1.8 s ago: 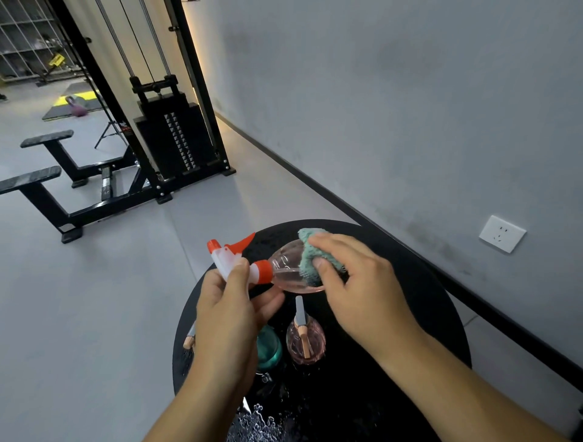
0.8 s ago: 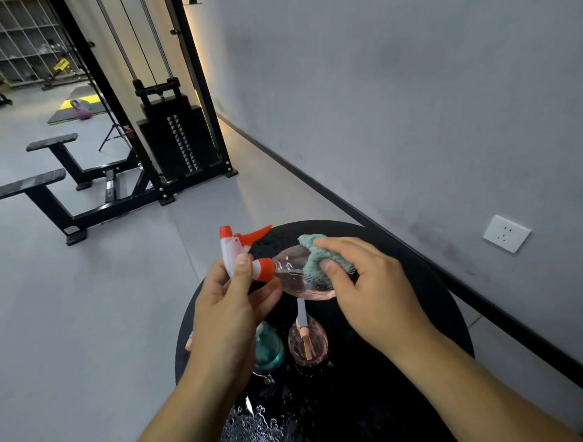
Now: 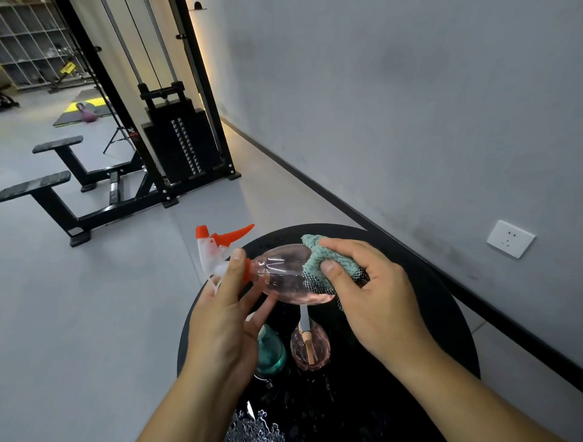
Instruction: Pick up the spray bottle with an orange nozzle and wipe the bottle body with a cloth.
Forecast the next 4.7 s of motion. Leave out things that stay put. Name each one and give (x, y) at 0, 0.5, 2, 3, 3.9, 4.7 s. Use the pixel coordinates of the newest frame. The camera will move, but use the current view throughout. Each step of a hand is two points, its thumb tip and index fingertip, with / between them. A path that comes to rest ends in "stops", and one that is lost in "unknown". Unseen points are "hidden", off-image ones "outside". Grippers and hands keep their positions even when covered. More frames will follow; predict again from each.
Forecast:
clear pink spray bottle with orange nozzle: (278, 272) (279, 272) (306, 279) (296, 271) (290, 264) (293, 268)
mint green cloth with mesh: (326, 262) (333, 265) (335, 262) (328, 259) (345, 258) (333, 259)
left hand: (245, 250)/(252, 257) (247, 253)/(253, 256) (283, 270)/(293, 269) (263, 263)/(274, 262) (253, 259)/(263, 257) (256, 260)/(269, 256)
right hand: (330, 264)/(323, 241) (337, 261)/(332, 243) (338, 258)/(330, 239) (334, 264)/(326, 241) (348, 256)/(342, 237) (338, 261)/(332, 241)

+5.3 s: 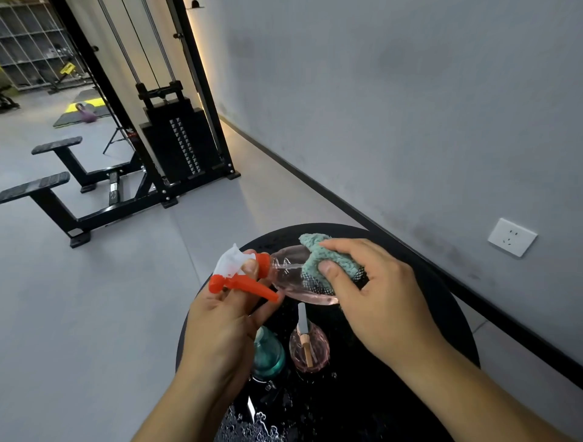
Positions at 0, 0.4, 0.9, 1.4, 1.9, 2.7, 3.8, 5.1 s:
clear pink spray bottle with orange nozzle: (288, 271) (289, 262) (282, 258) (289, 264) (296, 268) (288, 263) (283, 263) (275, 274)
mint green cloth with mesh: (323, 261) (340, 252) (338, 253) (317, 259) (315, 265) (321, 260) (344, 255) (303, 271)
left hand: (250, 265)/(264, 260) (281, 291)/(267, 257) (243, 256)/(260, 249) (251, 260)/(266, 252) (269, 264)/(283, 257) (245, 258)/(257, 251) (226, 255)/(245, 247) (261, 262)/(263, 266)
right hand: (330, 266)/(322, 247) (343, 252)/(340, 235) (339, 257)/(337, 236) (323, 266)/(316, 240) (322, 271)/(312, 247) (327, 271)/(320, 243) (344, 248)/(342, 232) (308, 284)/(302, 256)

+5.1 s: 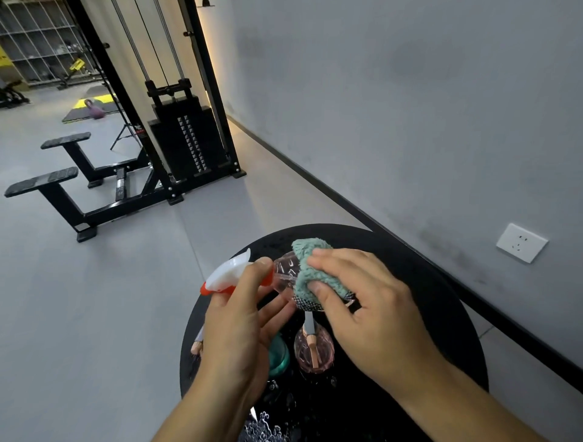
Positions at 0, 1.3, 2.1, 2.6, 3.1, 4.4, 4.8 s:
clear pink spray bottle with orange nozzle: (285, 273) (296, 276) (291, 271) (285, 266) (295, 272) (302, 276) (303, 280)
mint green cloth with mesh: (313, 271) (334, 269) (339, 265) (326, 265) (340, 262) (335, 270) (344, 270)
left hand: (271, 261)/(273, 264) (267, 258)/(267, 262) (258, 257)/(260, 259) (256, 252)/(271, 263) (262, 261)/(268, 259) (274, 269)/(276, 253) (272, 272)/(278, 255)
right hand: (319, 284)/(313, 256) (338, 273)/(330, 253) (341, 274)/(334, 250) (336, 283)/(327, 259) (343, 272)/(337, 247) (341, 272)/(333, 251) (345, 269)/(337, 250)

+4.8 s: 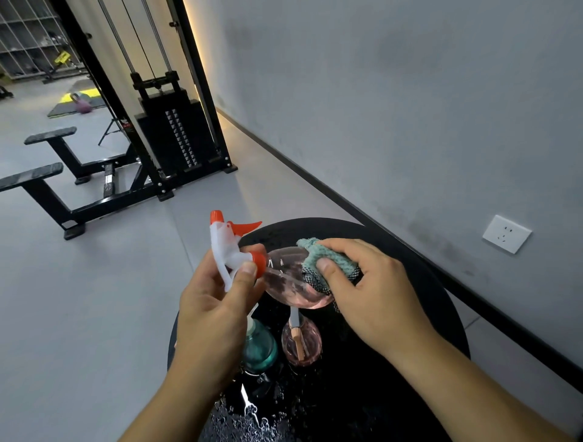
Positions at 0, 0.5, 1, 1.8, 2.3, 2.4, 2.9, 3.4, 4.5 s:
clear pink spray bottle with orange nozzle: (282, 272) (280, 277) (273, 275) (258, 274) (261, 264) (260, 267) (233, 267) (245, 290) (270, 278)
mint green cloth with mesh: (325, 262) (316, 267) (302, 270) (312, 271) (320, 261) (319, 264) (327, 260) (332, 258) (353, 246)
left hand: (251, 265)/(258, 248) (248, 264)/(253, 238) (239, 261)/(243, 244) (213, 255)/(218, 241) (247, 254)/(240, 236) (255, 257)/(245, 235) (204, 246)/(233, 250) (243, 267)/(258, 272) (283, 280)/(268, 259)
right hand: (326, 261)/(318, 242) (317, 267)/(307, 248) (307, 278)/(296, 256) (312, 275)/(305, 255) (320, 262)/(317, 244) (320, 265)/(316, 246) (329, 259)/(326, 243) (335, 256)/(332, 242) (356, 244)/(355, 225)

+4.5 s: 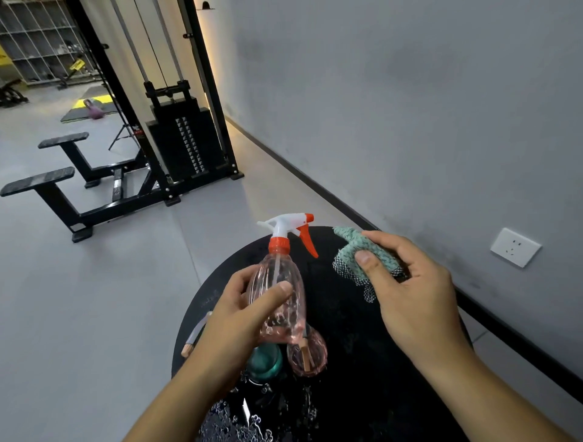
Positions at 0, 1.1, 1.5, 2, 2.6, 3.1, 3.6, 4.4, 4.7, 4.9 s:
clear pink spray bottle with orange nozzle: (278, 287) (305, 317) (301, 316) (297, 313) (286, 302) (289, 302) (272, 283) (280, 297) (279, 299) (284, 298)
mint green cloth with mesh: (361, 257) (337, 257) (341, 258) (341, 256) (327, 268) (329, 263) (355, 260) (342, 255) (322, 263) (344, 256)
left hand: (291, 289)/(276, 267) (315, 337)/(306, 299) (311, 333)/(303, 296) (306, 327)/(302, 298) (292, 309)/(293, 298) (292, 310)/(295, 297) (292, 322)/(266, 265) (279, 341)/(277, 281) (287, 341)/(277, 280) (289, 342)/(281, 279)
right hand: (364, 255)/(363, 236) (353, 269)/(333, 247) (361, 270)/(339, 251) (357, 270)/(339, 248) (339, 287)/(322, 259) (341, 283)/(324, 257) (367, 266)/(355, 241) (359, 266)/(344, 238) (344, 276)/(326, 249) (358, 264)/(345, 236)

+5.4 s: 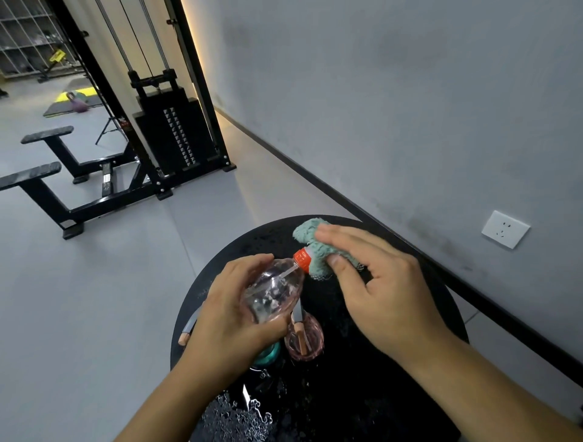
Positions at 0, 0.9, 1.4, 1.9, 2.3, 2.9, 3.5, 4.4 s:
clear pink spray bottle with orange nozzle: (280, 283) (275, 272) (260, 268) (266, 263) (260, 264) (277, 278) (293, 288) (302, 303)
mint green cloth with mesh: (318, 247) (368, 233) (353, 240) (351, 242) (350, 242) (360, 231) (333, 227) (339, 244)
left hand: (286, 326)/(277, 261) (291, 312)/(269, 254) (251, 261)/(266, 264) (261, 265)/(280, 265) (253, 275)/(282, 271) (258, 272)/(292, 276) (278, 287)/(299, 273) (290, 295)/(312, 289)
right hand: (341, 257)/(325, 229) (376, 234)/(366, 212) (365, 244)/(353, 222) (360, 246)/(349, 224) (358, 246)/(349, 223) (370, 236)/(363, 212) (349, 251)/(337, 224) (357, 258)/(336, 240)

